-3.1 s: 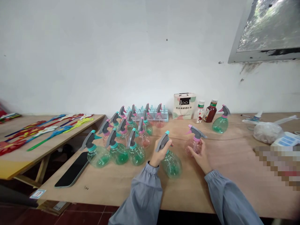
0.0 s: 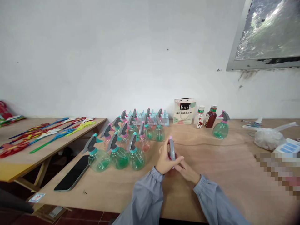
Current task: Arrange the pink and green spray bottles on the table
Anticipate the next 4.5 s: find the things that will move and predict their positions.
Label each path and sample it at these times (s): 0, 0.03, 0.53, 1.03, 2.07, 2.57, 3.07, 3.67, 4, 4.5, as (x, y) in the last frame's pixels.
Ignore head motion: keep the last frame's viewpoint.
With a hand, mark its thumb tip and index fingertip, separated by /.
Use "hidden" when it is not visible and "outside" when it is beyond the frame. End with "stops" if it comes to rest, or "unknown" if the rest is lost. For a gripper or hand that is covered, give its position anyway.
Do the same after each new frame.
pink spray bottle: (172, 162) (171, 164) (166, 166) (161, 166) (161, 162) (161, 161) (159, 151) (158, 143) (160, 144) (161, 144)
green spray bottle with pink trigger: (221, 128) (221, 128) (221, 128) (207, 137) (192, 156) (193, 156) (193, 156) (189, 155) (183, 158) (181, 165)
left hand: (182, 157)/(171, 138) (180, 155)/(170, 138) (170, 149)/(170, 143) (163, 145)/(163, 145) (164, 144)/(161, 148) (164, 143)/(164, 146) unknown
right hand: (174, 164)/(170, 148) (174, 166)/(169, 150) (217, 125)/(231, 125) (202, 138)/(210, 134) (188, 160)/(196, 150) (187, 160)/(196, 150) (189, 146)/(190, 133) (188, 140)/(185, 133) (188, 140)/(183, 136) (182, 146)/(180, 142)

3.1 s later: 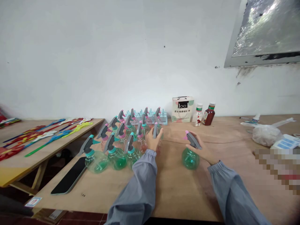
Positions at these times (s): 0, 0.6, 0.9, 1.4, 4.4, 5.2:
pink spray bottle: (158, 151) (157, 143) (158, 144) (159, 144) (164, 144) (182, 156)
green spray bottle with pink trigger: (191, 156) (187, 154) (181, 158) (179, 165) (218, 126) (218, 126)
right hand: (187, 145)/(189, 132) (186, 138)/(183, 131) (186, 139)/(181, 135) (180, 145)/(178, 142) (215, 129)/(227, 126) (178, 151)/(177, 141)

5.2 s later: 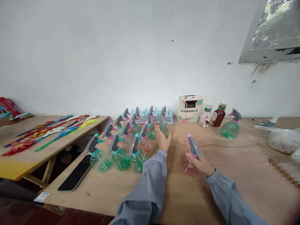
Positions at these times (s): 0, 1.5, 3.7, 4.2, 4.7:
green spray bottle with teal trigger: (164, 129) (170, 144) stops
pink spray bottle: (190, 161) (186, 176) hidden hidden (248, 140)
left hand: (168, 134)/(158, 125) (174, 149)/(166, 136) stops

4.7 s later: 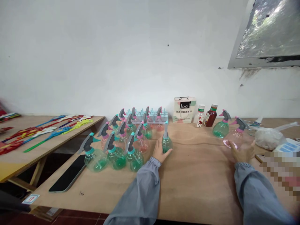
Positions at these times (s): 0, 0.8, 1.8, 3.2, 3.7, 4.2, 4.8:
green spray bottle with teal trigger: (166, 142) (190, 154) (183, 172) (180, 168) (216, 158) (255, 154) (251, 150)
pink spray bottle: (159, 121) (159, 120) (158, 141) (158, 141) (158, 141) (158, 140) (161, 142)
left hand: (171, 149)/(163, 135) (165, 122)/(163, 116) (163, 145)/(163, 140) (163, 145)/(163, 139) (163, 145)/(163, 139) (163, 145)/(163, 139) (166, 148)/(167, 140)
right hand: (227, 140)/(252, 139) (187, 147)/(188, 136) (185, 146)/(175, 146) (185, 150)/(179, 145) (228, 148)/(229, 145) (258, 140)/(265, 141) (259, 156)/(266, 161)

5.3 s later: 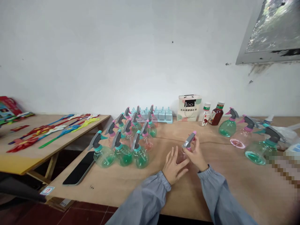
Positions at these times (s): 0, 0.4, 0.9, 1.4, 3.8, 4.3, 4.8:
pink spray bottle: (187, 152) (191, 156) (187, 161) (184, 161) hidden hidden (286, 168)
green spray bottle with teal trigger: (140, 156) (138, 154) (164, 150) (164, 146) (164, 147) (163, 147) (166, 148)
left hand: (185, 168)/(188, 160) (142, 151)/(127, 147) (166, 148)/(162, 143) (167, 145)/(161, 140) (166, 146)/(163, 140) (166, 147)/(162, 140) (170, 150)/(164, 140)
right hand: (183, 147)/(190, 134) (188, 146)/(191, 134) (186, 139)/(184, 138) (186, 141)/(183, 139) unknown

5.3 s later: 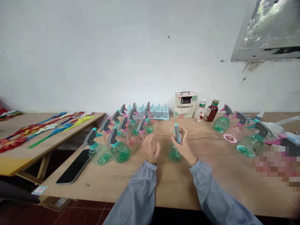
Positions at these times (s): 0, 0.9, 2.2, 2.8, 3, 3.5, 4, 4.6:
green spray bottle with teal trigger: (176, 149) (177, 155) (171, 157) (194, 144) (209, 142) (215, 142) (210, 126) (208, 122)
pink spray bottle: (142, 137) (154, 138) (154, 138) (155, 138) (154, 138) (154, 138) (155, 138) (159, 140)
right hand: (171, 138)/(179, 127) (181, 139)/(178, 135) (178, 141)/(175, 138) (198, 130)/(196, 129) (210, 128)/(210, 127) (207, 145)/(223, 138) (205, 127)/(216, 126) (200, 128)/(210, 127)

